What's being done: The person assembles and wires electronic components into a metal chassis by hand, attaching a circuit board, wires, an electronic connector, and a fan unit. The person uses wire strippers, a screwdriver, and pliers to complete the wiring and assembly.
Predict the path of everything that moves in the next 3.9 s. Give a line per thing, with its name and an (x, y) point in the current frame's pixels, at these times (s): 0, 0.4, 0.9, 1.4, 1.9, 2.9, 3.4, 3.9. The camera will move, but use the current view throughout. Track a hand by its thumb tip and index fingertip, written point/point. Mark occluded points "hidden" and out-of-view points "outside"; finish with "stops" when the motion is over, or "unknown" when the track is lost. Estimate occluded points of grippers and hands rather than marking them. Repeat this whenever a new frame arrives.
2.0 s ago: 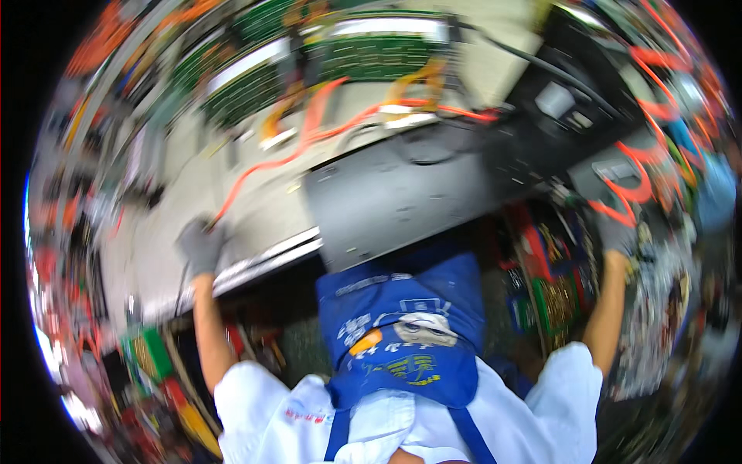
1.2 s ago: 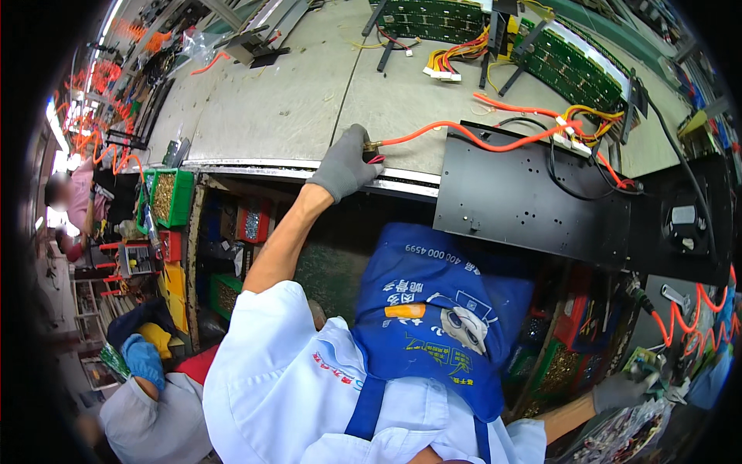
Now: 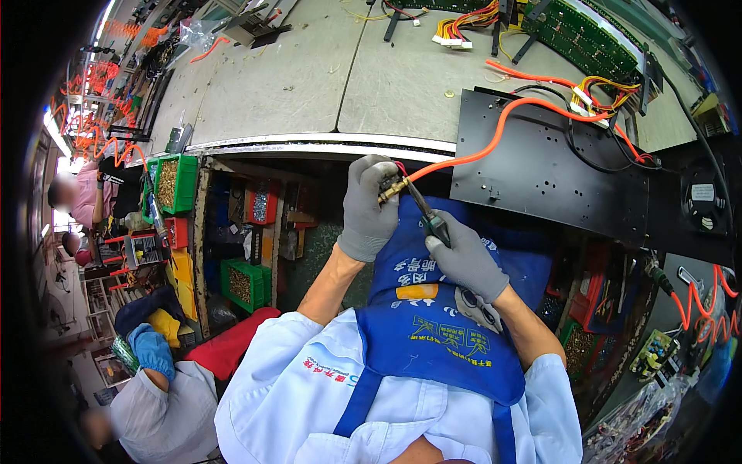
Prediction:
orange air hose: (506, 113) (510, 119) (513, 123) (512, 128) (520, 133) (523, 147) (514, 152) (520, 155)
black valve with brass fitting and wires: (392, 186) (398, 188) (401, 192) (403, 201) (410, 202) (406, 208) (401, 232) (407, 230)
green-handled pliers: (431, 219) (433, 219) (436, 221) (440, 231) (442, 229) (441, 233) (439, 248) (444, 249)
left hand: (391, 189)/(390, 167) (386, 178)/(389, 167) (393, 175)/(406, 189) (417, 200)/(402, 185) (400, 180)/(413, 205) (397, 184)/(409, 206) (431, 201)/(442, 212) (439, 203)/(436, 220)
right hand: (430, 242)/(430, 220) (429, 236)/(435, 218) (432, 237)/(439, 219) (430, 242)/(439, 233) (435, 241)/(443, 224) (432, 246)/(438, 227) (441, 258)/(440, 236) (447, 264)/(443, 239)

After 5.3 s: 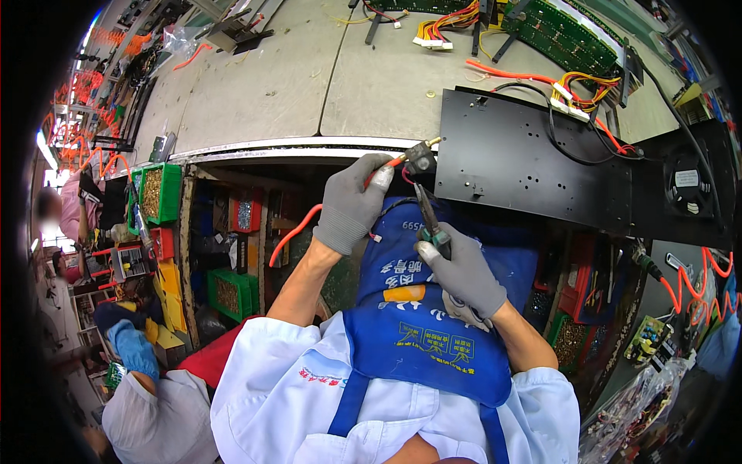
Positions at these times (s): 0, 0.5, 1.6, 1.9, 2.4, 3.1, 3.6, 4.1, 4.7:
orange air hose: (321, 208) (279, 115) (476, 139) (485, 152) (487, 148) (480, 145) (477, 148) (488, 152) (490, 150)
black valve with brass fitting and wires: (420, 158) (407, 201) (379, 194) (388, 204) (392, 207) (394, 210) (397, 205) (402, 213) (388, 212)
green-handled pliers: (435, 230) (473, 214) (429, 236) (418, 232) (419, 229) (423, 228) (426, 227) (429, 228) (425, 238)
left hand: (391, 171)/(389, 165) (382, 185)/(392, 172) (379, 190)/(397, 185) (369, 190)/(402, 194) (374, 195)/(407, 199) (373, 196)/(401, 209) (385, 194)/(408, 214) (389, 193)/(416, 211) (408, 214)/(393, 202)
right hand: (422, 247)/(424, 238) (448, 225)/(460, 201) (423, 253)/(424, 230) (412, 248)/(415, 226) (410, 244)/(412, 218) (410, 241)/(409, 215) (414, 239)/(413, 218) (413, 237)/(414, 214) (410, 243)/(416, 228)

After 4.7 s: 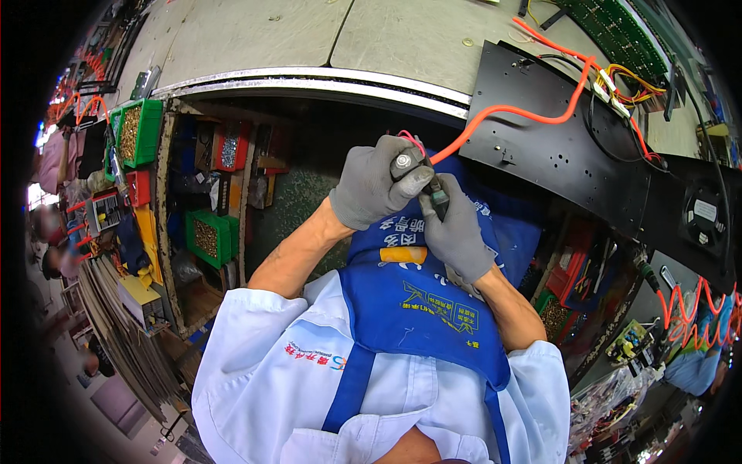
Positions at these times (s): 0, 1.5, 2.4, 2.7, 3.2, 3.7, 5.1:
orange air hose: (536, 117) (524, 127) (534, 126) (522, 119) (526, 110) (526, 103) (513, 92)
black valve with brass fitting and wires: (406, 164) (417, 169) (421, 160) (417, 152) (411, 153) (403, 154) (400, 137)
green-handled pliers: (437, 196) (439, 188) (443, 179) (436, 179) (432, 176) (428, 169) (436, 173)
left hand: (431, 169)/(411, 152) (411, 153)/(435, 161) (412, 140)/(443, 153) (407, 135)/(424, 127) (401, 135)/(423, 129) (394, 132)/(426, 142) (385, 124)/(402, 112)
right hand: (420, 200)/(428, 184) (428, 194)/(433, 173) (431, 181)/(436, 160) (425, 189)/(428, 168) (421, 183)/(426, 167) (418, 181)/(423, 161) (425, 185)/(429, 162)

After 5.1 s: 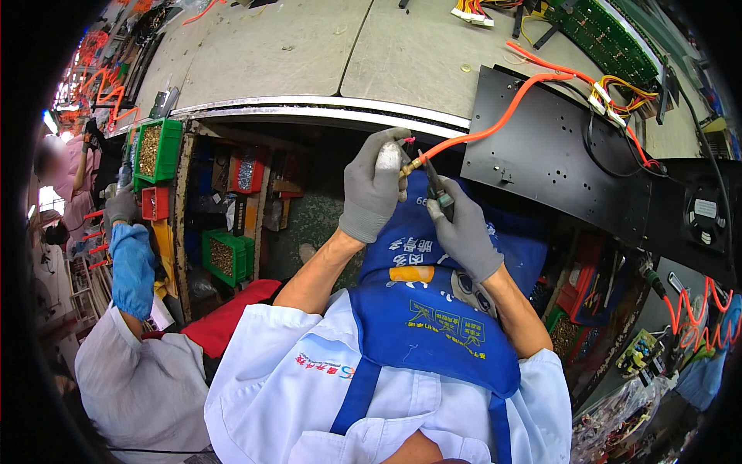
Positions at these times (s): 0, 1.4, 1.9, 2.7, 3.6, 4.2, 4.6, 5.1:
orange air hose: (509, 114) (523, 131) (493, 124) (499, 129) stops
black valve with brass fitting and wires: (406, 161) (404, 161) (395, 178) (315, 140) (355, 145) (367, 159) (367, 175) (371, 171)
green-handled pliers: (441, 195) (444, 195) (428, 227) (443, 210) (429, 177) (425, 192) (425, 208) (426, 204)
left hand: (391, 149)/(407, 138) (399, 147)/(410, 141) (396, 153)/(413, 159) (294, 113)/(324, 113) (333, 121)/(363, 119) (347, 141)/(368, 132) (349, 161)/(361, 144) (370, 177)/(360, 144)
right hand: (431, 206)/(434, 185) (434, 206)/(444, 191) (408, 241)/(414, 251) (430, 225)/(439, 218) (432, 201)/(438, 175) (430, 207)/(433, 185) (416, 221)/(426, 205) (417, 219)/(426, 197)

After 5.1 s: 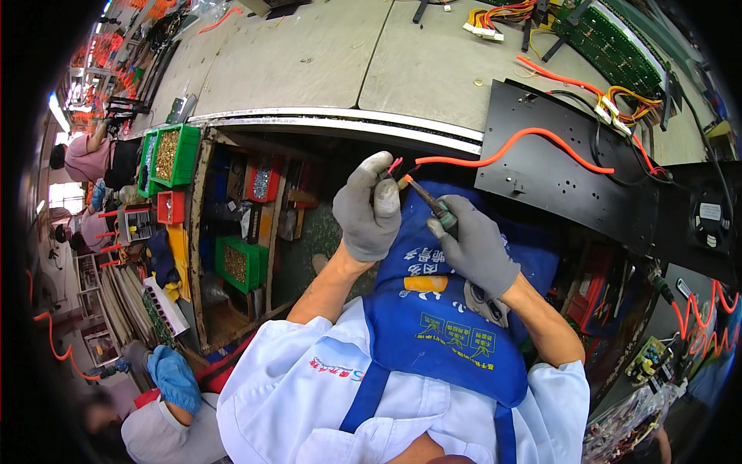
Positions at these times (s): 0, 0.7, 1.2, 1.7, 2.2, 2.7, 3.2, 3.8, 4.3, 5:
orange air hose: (516, 136) (516, 136) (516, 136) (516, 136) (516, 136) (516, 136) (516, 136) (516, 136) (446, 148) (586, 221)
black valve with brass fitting and wires: (391, 180) (394, 186) (402, 190) (367, 167) (408, 210) (425, 181) (294, 103) hidden hidden hidden
green-handled pliers: (442, 213) (442, 213) (441, 229) (462, 223) (447, 236) (470, 208) (472, 180) (464, 203) (405, 270) (525, 281)
left hand: (391, 185)/(381, 154) (400, 189)/(383, 161) (404, 195)/(407, 174) (359, 141)/(383, 151) (420, 184)/(427, 190) (434, 167)/(433, 167) (283, 94)/(277, 91) (403, 144)/(413, 150) (442, 111)/(454, 127) (592, 168)/(598, 160)
right hand: (432, 228)/(442, 207) (430, 224)/(441, 208) (431, 242)/(442, 240) (441, 238)/(443, 248) (434, 254)/(439, 262) (444, 223)/(442, 201) (450, 178)/(452, 160) (441, 214)/(435, 201) (411, 275)/(409, 252) (515, 284)/(537, 272)

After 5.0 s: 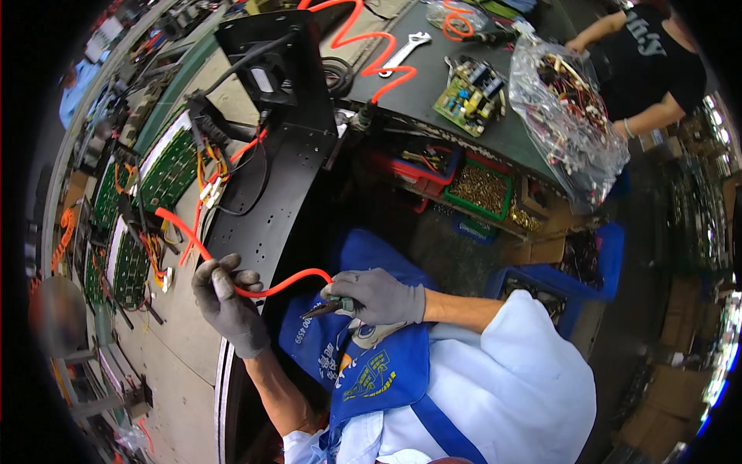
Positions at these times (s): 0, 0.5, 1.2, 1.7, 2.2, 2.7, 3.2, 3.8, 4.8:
orange air hose: (243, 291) (195, 419) hidden hidden hidden hidden hidden hidden hidden
green-handled pliers: (337, 305) (321, 278) (300, 303) (330, 261) (466, 115) hidden hidden hidden hidden
black metal chassis with fan: (284, 162) (284, 162) (284, 162) (284, 162) (284, 162) (284, 162) (295, 171) (315, 169) (309, 179)
left hand: (214, 275)/(212, 262) (187, 394)/(178, 389) outside (224, 348)/(216, 345) (232, 339)/(225, 337) (246, 339)/(239, 337) (260, 317)/(273, 308) (269, 328)/(285, 320) (247, 335)/(263, 330)
right hand: (342, 313)/(327, 295) (315, 296)/(305, 280) (300, 320)/(290, 312) (324, 279)/(314, 264) (454, 110)/(454, 111) (422, 97)/(431, 85) (374, 139)/(383, 131) (350, 107)/(353, 96) (347, 122)/(355, 97)

